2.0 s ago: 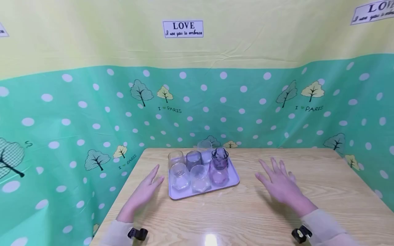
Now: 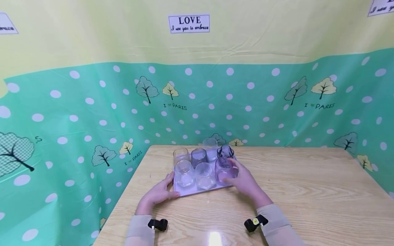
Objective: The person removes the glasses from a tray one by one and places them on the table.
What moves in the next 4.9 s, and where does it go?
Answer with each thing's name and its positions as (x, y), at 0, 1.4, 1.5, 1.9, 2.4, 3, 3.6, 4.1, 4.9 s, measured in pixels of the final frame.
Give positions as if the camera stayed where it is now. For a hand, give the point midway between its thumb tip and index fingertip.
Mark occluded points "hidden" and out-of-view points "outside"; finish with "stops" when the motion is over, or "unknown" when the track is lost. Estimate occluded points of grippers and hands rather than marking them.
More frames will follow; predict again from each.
pink faceted glass: (226, 171) (249, 157) (251, 157) (251, 152) (250, 150) stops
right hand: (224, 169) (248, 157) (250, 155) (252, 150) (252, 148) (249, 148) (250, 147) (252, 146) (251, 144)

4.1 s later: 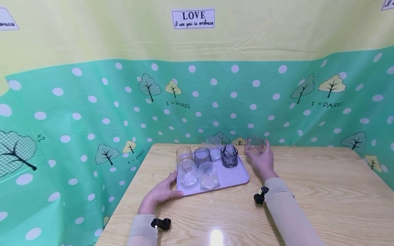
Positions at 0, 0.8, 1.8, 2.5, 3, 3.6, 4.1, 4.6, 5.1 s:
right hand: (256, 146) (256, 143) (229, 152) (230, 150) (228, 152) (228, 154) stops

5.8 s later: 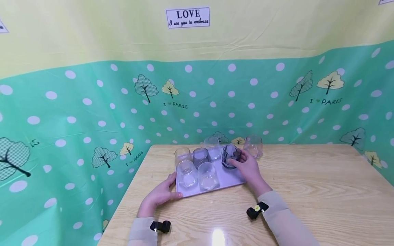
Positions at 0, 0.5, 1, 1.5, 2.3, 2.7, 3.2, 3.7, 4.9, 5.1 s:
dark smoky patterned glass: (231, 157) (243, 158) (252, 160) (265, 155) (279, 154) (277, 151) stops
right hand: (232, 155) (243, 156) (254, 158) (267, 152) (282, 150) (280, 147) (279, 148) (279, 149) (279, 150) (276, 150)

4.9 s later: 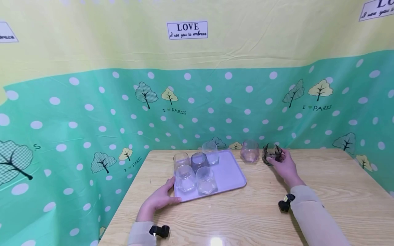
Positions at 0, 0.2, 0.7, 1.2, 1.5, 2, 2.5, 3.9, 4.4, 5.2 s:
right hand: (275, 154) (272, 155) (278, 157) (277, 166) (269, 168) (246, 172) (221, 180) (203, 176) stops

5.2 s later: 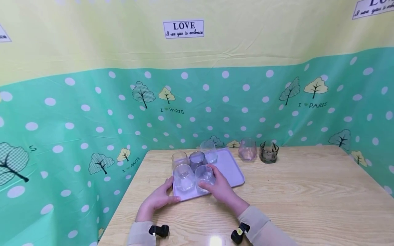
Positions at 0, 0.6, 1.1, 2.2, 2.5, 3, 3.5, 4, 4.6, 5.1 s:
clear faceted glass: (205, 178) (206, 178) (213, 175) (244, 171) (246, 170) (260, 168) (277, 166) (282, 164) (284, 162) (292, 160)
right hand: (201, 175) (202, 174) (211, 169) (245, 166) (248, 165) (262, 162) (280, 159) (286, 157) (287, 155) (295, 153)

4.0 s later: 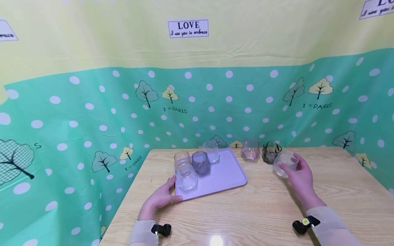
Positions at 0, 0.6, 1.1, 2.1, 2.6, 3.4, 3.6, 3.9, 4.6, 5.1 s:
clear faceted glass: (285, 165) (287, 163) (295, 161) (297, 155) stops
right hand: (289, 158) (291, 157) (298, 154) (302, 149) (301, 149) (301, 150) (303, 150) (303, 152) (288, 158) (251, 166)

